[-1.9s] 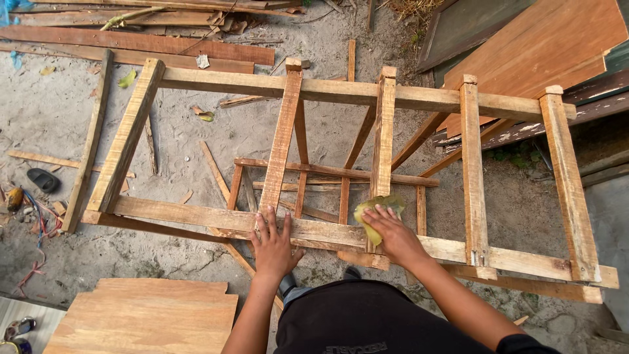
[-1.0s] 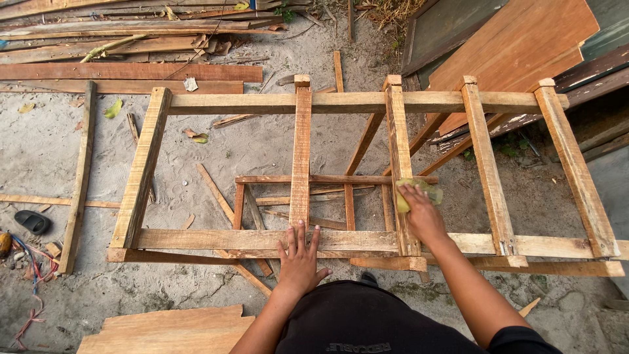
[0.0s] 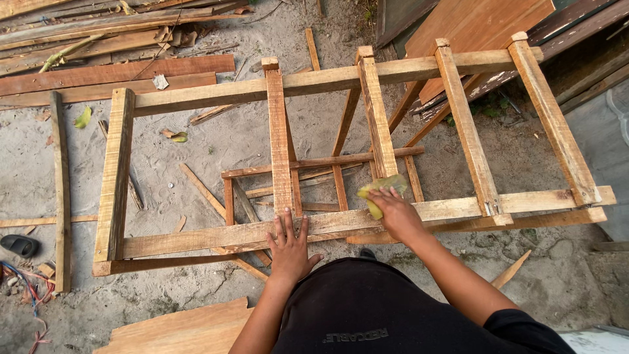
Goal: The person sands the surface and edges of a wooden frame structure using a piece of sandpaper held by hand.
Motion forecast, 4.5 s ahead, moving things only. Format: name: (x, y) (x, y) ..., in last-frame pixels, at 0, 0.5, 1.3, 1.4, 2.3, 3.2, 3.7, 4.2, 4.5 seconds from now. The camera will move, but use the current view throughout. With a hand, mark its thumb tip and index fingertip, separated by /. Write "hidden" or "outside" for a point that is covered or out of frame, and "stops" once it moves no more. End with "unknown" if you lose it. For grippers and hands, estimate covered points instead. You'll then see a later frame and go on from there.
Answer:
yellow-green sandpaper sheet: (379, 192) (357, 214) (353, 220) (335, 226) (368, 218) (347, 219) (334, 224) (339, 220) (333, 225)
left hand: (324, 255)/(304, 215) (323, 259)/(306, 214) (303, 255)/(300, 210) (302, 256)/(302, 211) (298, 254)/(305, 216) (300, 252)/(308, 215) stops
right hand: (386, 209)/(368, 195) (350, 231)/(342, 208) (352, 234)/(335, 210) (344, 241)/(324, 218) (356, 234)/(349, 208) (350, 236)/(332, 211) (350, 245)/(326, 219) stops

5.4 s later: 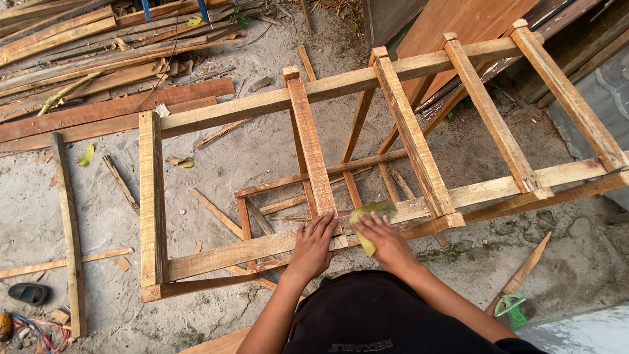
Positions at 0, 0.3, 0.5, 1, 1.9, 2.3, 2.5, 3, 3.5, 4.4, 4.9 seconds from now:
yellow-green sandpaper sheet: (370, 220) (366, 225) (400, 208) (396, 207) (377, 219) (400, 209) (368, 223) (365, 223) (374, 217) (381, 215) (391, 209)
right hand: (379, 236)/(355, 217) (380, 239)/(353, 221) (390, 230)/(376, 206) (391, 228)/(375, 204) (383, 234)/(361, 213) (399, 228)/(383, 203) (375, 242)/(351, 220) (378, 235)/(351, 220) (384, 233)/(363, 213) (387, 234)/(366, 213) (394, 226)/(374, 204)

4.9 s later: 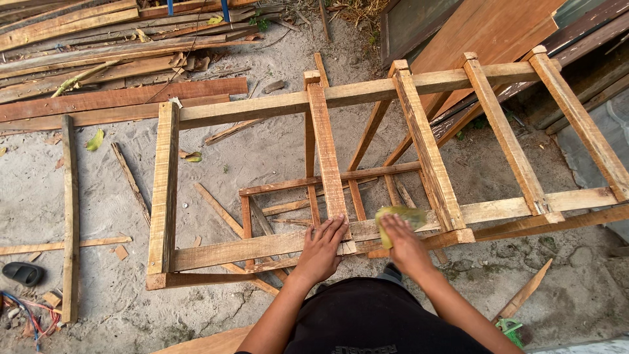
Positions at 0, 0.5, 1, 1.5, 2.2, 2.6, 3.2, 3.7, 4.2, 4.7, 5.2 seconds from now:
yellow-green sandpaper sheet: (397, 220) (401, 219) (413, 220) (403, 213) (348, 210) (354, 213) (348, 209) (335, 228) (348, 207) (340, 219) (345, 211)
left hand: (338, 258)/(345, 223) (338, 258)/(346, 222) (337, 258)/(345, 222) (340, 257)/(344, 224) (338, 259)/(319, 230) (339, 261)/(319, 231) (339, 260)/(318, 232) (339, 259)/(322, 236) (338, 259)/(320, 229) stops
right hand: (398, 238)/(380, 214) (397, 239)/(381, 214) (411, 235)/(395, 210) (398, 230)/(382, 205) (355, 230)/(330, 218) (358, 240)/(334, 221) (353, 237)/(331, 221) (346, 243)/(323, 230) (360, 233)/(331, 219) stops

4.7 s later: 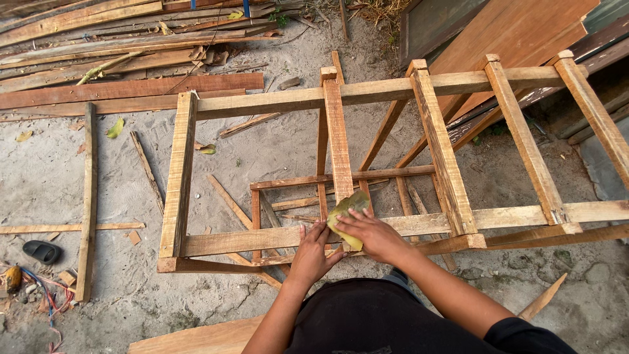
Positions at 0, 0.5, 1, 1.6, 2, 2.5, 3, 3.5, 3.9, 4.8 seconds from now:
yellow-green sandpaper sheet: (349, 216) (354, 209) (356, 210) (349, 213) (360, 200) (349, 217) (351, 207) (353, 208) (359, 204) (359, 202)

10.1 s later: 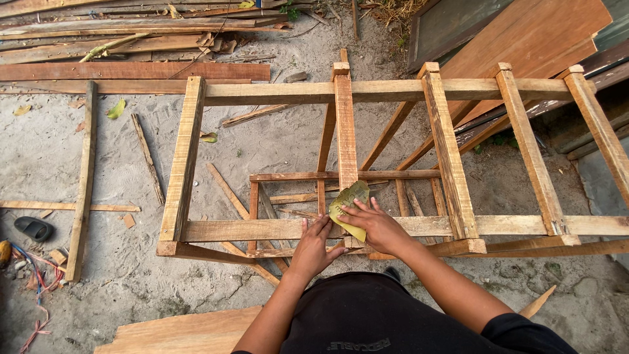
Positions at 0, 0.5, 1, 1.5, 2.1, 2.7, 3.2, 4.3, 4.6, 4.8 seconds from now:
yellow-green sandpaper sheet: (349, 207) (359, 196) (360, 200) (350, 209) (349, 206) (341, 196) (345, 182) (346, 200) (354, 194) (351, 197)
right hand: (357, 232)/(340, 213) (362, 222)/(343, 204) (363, 229)/(347, 209) (361, 226)/(341, 213) (360, 225)/(338, 211) (352, 211)/(332, 212) (358, 208)/(337, 203) (349, 227)/(339, 208) (358, 223)/(341, 202) (352, 223)/(341, 203)

